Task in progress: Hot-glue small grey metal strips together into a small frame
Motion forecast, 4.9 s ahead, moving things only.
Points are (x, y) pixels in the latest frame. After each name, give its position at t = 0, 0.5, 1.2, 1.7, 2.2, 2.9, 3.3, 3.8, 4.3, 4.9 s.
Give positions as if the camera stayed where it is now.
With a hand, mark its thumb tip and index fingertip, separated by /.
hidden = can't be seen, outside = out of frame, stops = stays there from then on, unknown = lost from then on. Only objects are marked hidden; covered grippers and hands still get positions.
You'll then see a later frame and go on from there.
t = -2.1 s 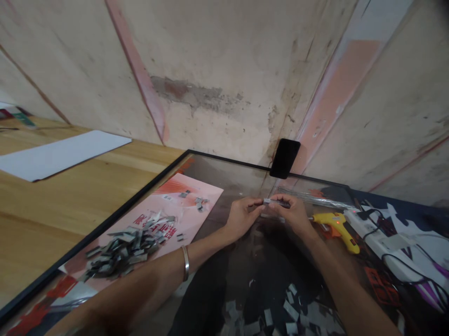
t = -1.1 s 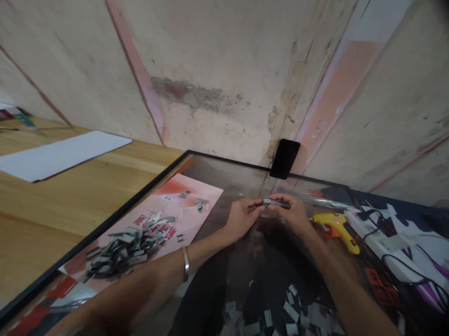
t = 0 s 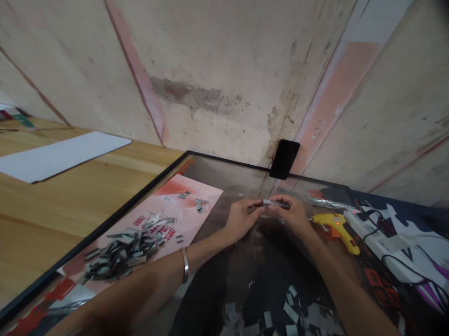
left hand: (264, 209)/(264, 203) (264, 209)/(264, 201) (255, 206)/(260, 200) (263, 208)/(263, 201) stops

